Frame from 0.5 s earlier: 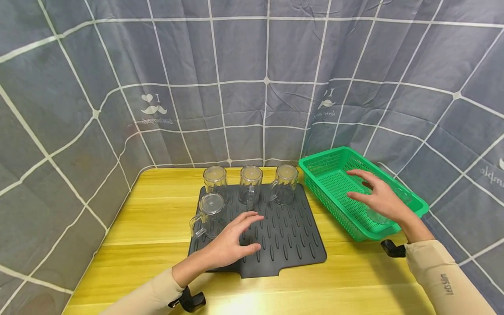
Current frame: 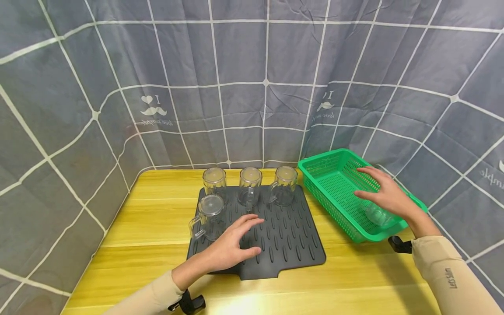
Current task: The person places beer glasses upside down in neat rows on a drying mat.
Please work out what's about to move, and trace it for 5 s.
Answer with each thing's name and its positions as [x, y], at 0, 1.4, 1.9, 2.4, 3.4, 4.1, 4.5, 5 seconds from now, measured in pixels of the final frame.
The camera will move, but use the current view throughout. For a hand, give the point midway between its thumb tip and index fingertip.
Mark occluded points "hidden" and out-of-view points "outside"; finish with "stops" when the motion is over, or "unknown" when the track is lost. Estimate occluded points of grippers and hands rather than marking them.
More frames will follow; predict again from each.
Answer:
clear glass beer mug: [381, 207] [381, 207] [381, 207] [384, 207] [374, 196] [360, 186] [353, 187] [344, 191]
right hand: [354, 180] [373, 185] [377, 188] [381, 192] [381, 183] [374, 175] [369, 174] [360, 177]

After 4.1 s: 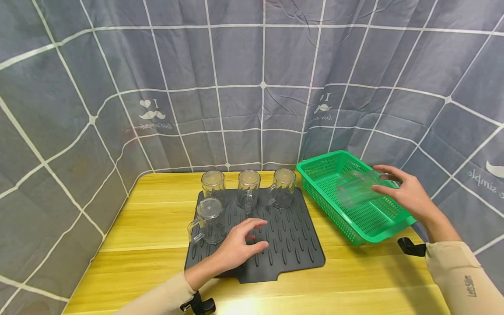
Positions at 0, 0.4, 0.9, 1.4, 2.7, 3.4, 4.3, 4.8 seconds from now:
clear glass beer mug: [358, 188] [350, 188] [341, 193] [328, 200] [292, 219] [290, 221] [276, 220] [266, 219]
left hand: [267, 233] [269, 238] [269, 239] [270, 236] [269, 226] [268, 223] [261, 214] [258, 210]
right hand: [371, 177] [366, 175] [357, 179] [345, 185] [310, 204] [306, 208] [294, 214] [296, 216]

